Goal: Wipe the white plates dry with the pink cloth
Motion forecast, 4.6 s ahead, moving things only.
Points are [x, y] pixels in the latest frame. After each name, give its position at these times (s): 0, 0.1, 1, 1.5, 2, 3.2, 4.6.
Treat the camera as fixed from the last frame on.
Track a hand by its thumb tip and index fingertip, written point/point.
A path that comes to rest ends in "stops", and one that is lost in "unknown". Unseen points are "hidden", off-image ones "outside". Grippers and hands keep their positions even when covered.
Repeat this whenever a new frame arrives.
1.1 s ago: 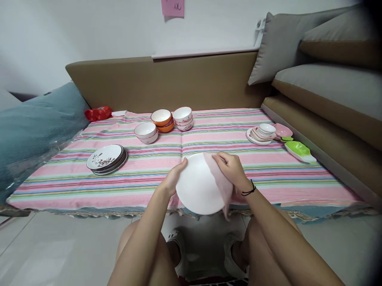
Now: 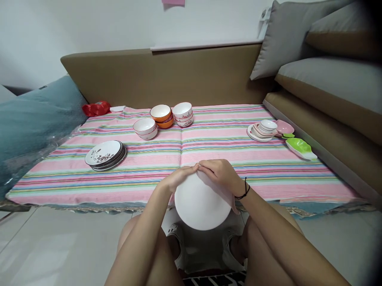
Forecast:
white plate: [203, 199] [203, 195] [199, 185] [203, 189] [197, 164] [189, 159] [189, 155]
pink cloth: [220, 188] [219, 184] [221, 180] [218, 178] [218, 171] [212, 172] [210, 171]
left hand: [199, 164]/[206, 170] [198, 161]/[205, 167] [187, 156]/[198, 164] [195, 158]/[204, 166] [177, 148]/[186, 147] [167, 146]/[179, 144] [166, 148]/[176, 145]
right hand: [202, 167]/[202, 173] [204, 163]/[206, 170] [213, 156]/[220, 164] [207, 157]/[211, 165] [218, 150]/[221, 158] [213, 152]/[217, 161] [212, 150]/[211, 159]

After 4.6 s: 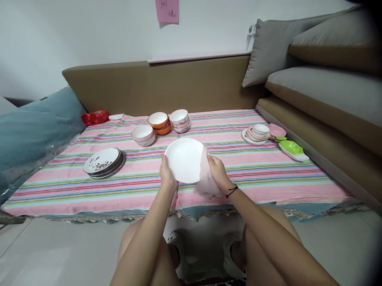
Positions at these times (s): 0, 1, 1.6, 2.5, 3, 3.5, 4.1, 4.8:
white plate: [186, 160] [203, 179] [189, 158] [203, 175] [193, 162] [203, 175] [192, 162] [195, 165]
pink cloth: [207, 176] [219, 172] [205, 171] [221, 177] [211, 169] [222, 177] [210, 174] [211, 181]
left hand: [163, 154]/[173, 151] [188, 161]/[194, 164] [172, 157]/[177, 157] [184, 159]/[194, 163] [176, 157]/[184, 158] [186, 160]/[193, 165] [181, 160]/[184, 162] [182, 160]/[186, 164]
right hand: [208, 156]/[208, 164] [210, 154]/[215, 161] [204, 160]/[204, 158] [216, 151]/[223, 159] [207, 158]/[206, 153] [212, 152]/[217, 160] [207, 159]/[206, 154] [210, 157]/[209, 157]

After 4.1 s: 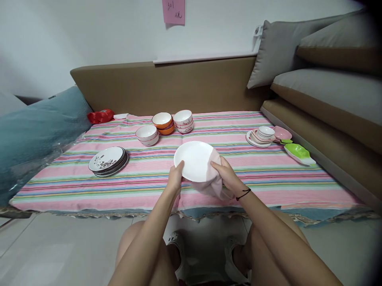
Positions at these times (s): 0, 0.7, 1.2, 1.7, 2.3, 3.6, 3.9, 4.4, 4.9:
white plate: [196, 162] [199, 165] [205, 174] [196, 162] [202, 168] [194, 164] [199, 164] [195, 165] [203, 161]
pink cloth: [214, 176] [215, 182] [222, 180] [211, 180] [217, 182] [211, 184] [217, 179] [216, 187] [221, 179]
left hand: [185, 160]/[188, 162] [187, 161]/[190, 164] [192, 162]/[196, 166] [182, 159]/[186, 161] [187, 159]/[191, 163] [178, 157]/[179, 164] [184, 159]/[185, 170] [178, 159]/[182, 163] [187, 156]/[193, 167]
right hand: [212, 160]/[210, 155] [214, 158]/[213, 158] [217, 158]/[216, 154] [211, 161]/[210, 157] [218, 156]/[217, 158] [210, 161]/[209, 156] [216, 155]/[219, 160] [214, 157]/[211, 157] [220, 154]/[220, 159]

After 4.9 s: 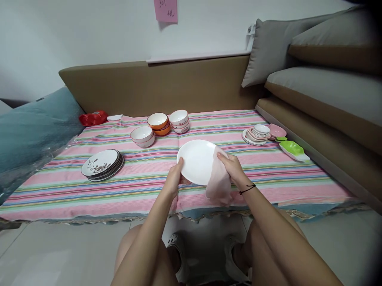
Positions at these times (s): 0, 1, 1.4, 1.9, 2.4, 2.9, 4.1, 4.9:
white plate: [200, 162] [197, 162] [203, 174] [206, 171] [208, 172] [211, 174] [208, 165] [204, 154]
pink cloth: [219, 179] [214, 181] [216, 189] [214, 188] [216, 190] [218, 191] [220, 170] [218, 165]
left hand: [184, 158]/[190, 168] [186, 162]/[187, 163] [188, 165]/[186, 159] unknown
right hand: [217, 154]/[217, 159] [212, 157]/[211, 156] [218, 166]/[216, 169] [218, 166]/[219, 166] unknown

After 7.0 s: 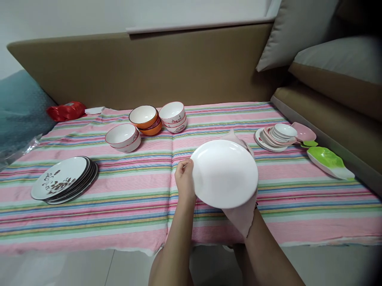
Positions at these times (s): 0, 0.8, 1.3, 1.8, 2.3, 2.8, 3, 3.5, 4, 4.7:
white plate: [224, 173] [212, 169] [205, 160] [210, 168] [200, 175] [209, 187] [208, 186] stops
pink cloth: hidden hidden [222, 189] [233, 188] [260, 163] [208, 182] [209, 182] [211, 180] [213, 181] [209, 176]
left hand: [193, 161]/[192, 164] [184, 163]/[181, 169] [175, 159]/[177, 168] [185, 156]/[194, 161] [180, 158]/[186, 167] [187, 165]/[188, 173] [189, 167]/[188, 174] [187, 166]/[182, 160] [196, 179]/[191, 163] [193, 175]/[186, 159]

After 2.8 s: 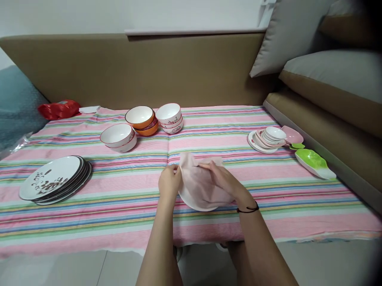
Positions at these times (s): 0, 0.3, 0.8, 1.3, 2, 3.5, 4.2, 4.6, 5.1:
pink cloth: [202, 182] [203, 182] [205, 180] [207, 181] [203, 176] [209, 195] stops
left hand: [182, 165]/[183, 173] [185, 168]/[183, 175] [182, 167]/[178, 161] [190, 180]/[186, 164] [188, 176]/[181, 159] [186, 184]/[184, 166] [186, 184]/[187, 165] [186, 188]/[187, 167] [187, 193]/[190, 172]
right hand: [212, 160]/[199, 164] [213, 169]/[207, 165] [221, 176]/[225, 171] unknown

